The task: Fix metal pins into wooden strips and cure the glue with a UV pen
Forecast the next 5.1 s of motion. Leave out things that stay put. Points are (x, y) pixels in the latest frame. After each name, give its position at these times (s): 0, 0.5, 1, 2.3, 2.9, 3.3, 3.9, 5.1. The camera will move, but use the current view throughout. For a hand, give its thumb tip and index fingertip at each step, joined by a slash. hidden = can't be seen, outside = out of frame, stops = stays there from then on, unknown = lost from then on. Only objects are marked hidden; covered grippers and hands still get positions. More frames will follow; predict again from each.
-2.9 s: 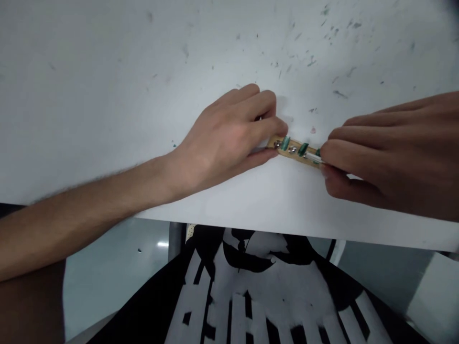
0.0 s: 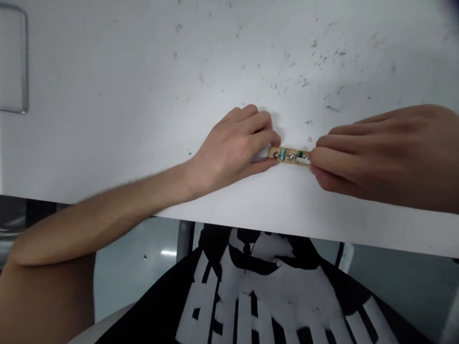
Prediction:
thin tool with silver metal tip: (308, 162) (308, 157) (308, 152) hidden (306, 151) (302, 160) (299, 159) (297, 159)

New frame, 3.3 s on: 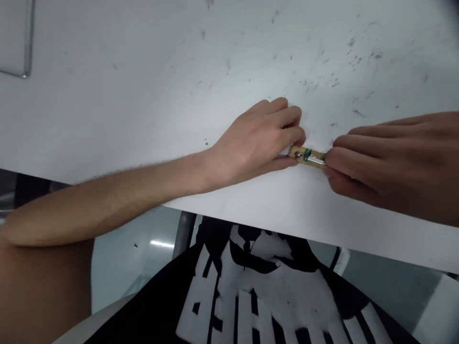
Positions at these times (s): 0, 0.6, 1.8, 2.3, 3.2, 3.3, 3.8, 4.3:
thin tool with silver metal tip: (321, 161) (320, 160) (317, 160) (322, 166) (316, 157) (316, 155) (317, 159) (325, 152)
right hand: (336, 172)/(366, 174) (335, 165)/(362, 167) (332, 168)/(362, 162) (335, 176)/(362, 172) (330, 167)/(364, 161) (332, 166)/(364, 158) (332, 165)/(366, 156) (337, 163)/(370, 148)

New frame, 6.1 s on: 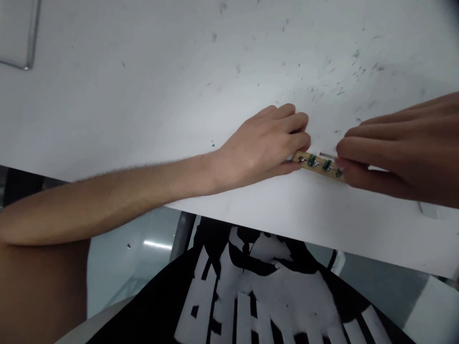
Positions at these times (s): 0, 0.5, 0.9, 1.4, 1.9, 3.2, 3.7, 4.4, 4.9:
wooden strip with green nail tips on metal pins: (328, 168) (328, 168) (328, 167) (317, 164) (317, 164) (327, 167) (329, 168) (324, 153) (321, 155)
thin tool with silver metal tip: hidden (334, 153) (331, 155) (317, 165) (318, 171) (329, 153) (363, 171) (412, 198) (373, 174)
left hand: (309, 162)/(298, 153) (310, 161)/(297, 153) (310, 162)/(297, 152) (309, 161)/(297, 153) (307, 160)/(297, 156) (308, 163)/(299, 156) (299, 161)/(297, 155) (293, 145)/(297, 136) (290, 148)/(306, 138)

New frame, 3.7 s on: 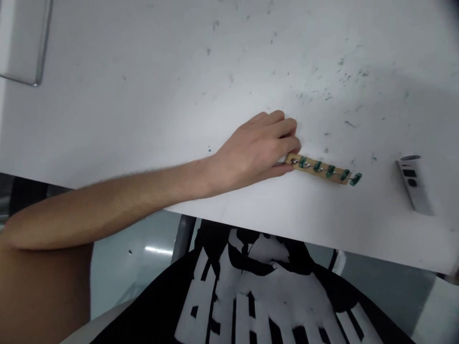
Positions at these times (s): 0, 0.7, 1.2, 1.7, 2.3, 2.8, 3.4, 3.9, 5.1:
wooden strip with green nail tips on metal pins: (321, 169) (316, 155) (314, 157) (312, 157) (312, 158) (312, 158) (313, 157) (317, 157) (318, 157)
thin tool with silver metal tip: (355, 172) (403, 197) (364, 174) (354, 174) (351, 184) (355, 177) (350, 202) (358, 171) (349, 188)
left hand: (293, 163)/(291, 157) (286, 148)/(289, 140) (284, 151)/(298, 141) (281, 153)/(293, 139) (279, 152)/(292, 140) (278, 152)/(292, 139) (282, 152)/(293, 140) (284, 153)/(290, 142) (287, 154)/(290, 143)

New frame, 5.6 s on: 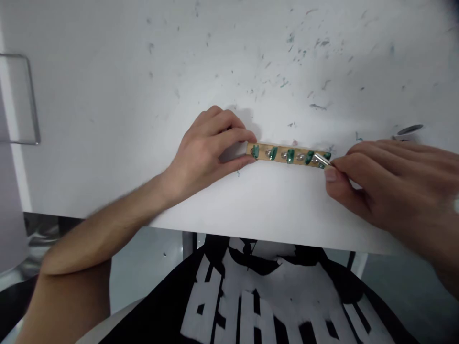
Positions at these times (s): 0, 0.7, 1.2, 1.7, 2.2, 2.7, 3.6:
thin tool with silver metal tip: (328, 163) (322, 169) (325, 160) (319, 166) (319, 169) (337, 153) (314, 151)
right hand: (325, 169)/(347, 181) (322, 171)/(341, 182) (326, 164)/(347, 175) (320, 167)/(339, 177) (320, 169)/(338, 180) (339, 154)/(351, 165) (327, 158)/(353, 161)

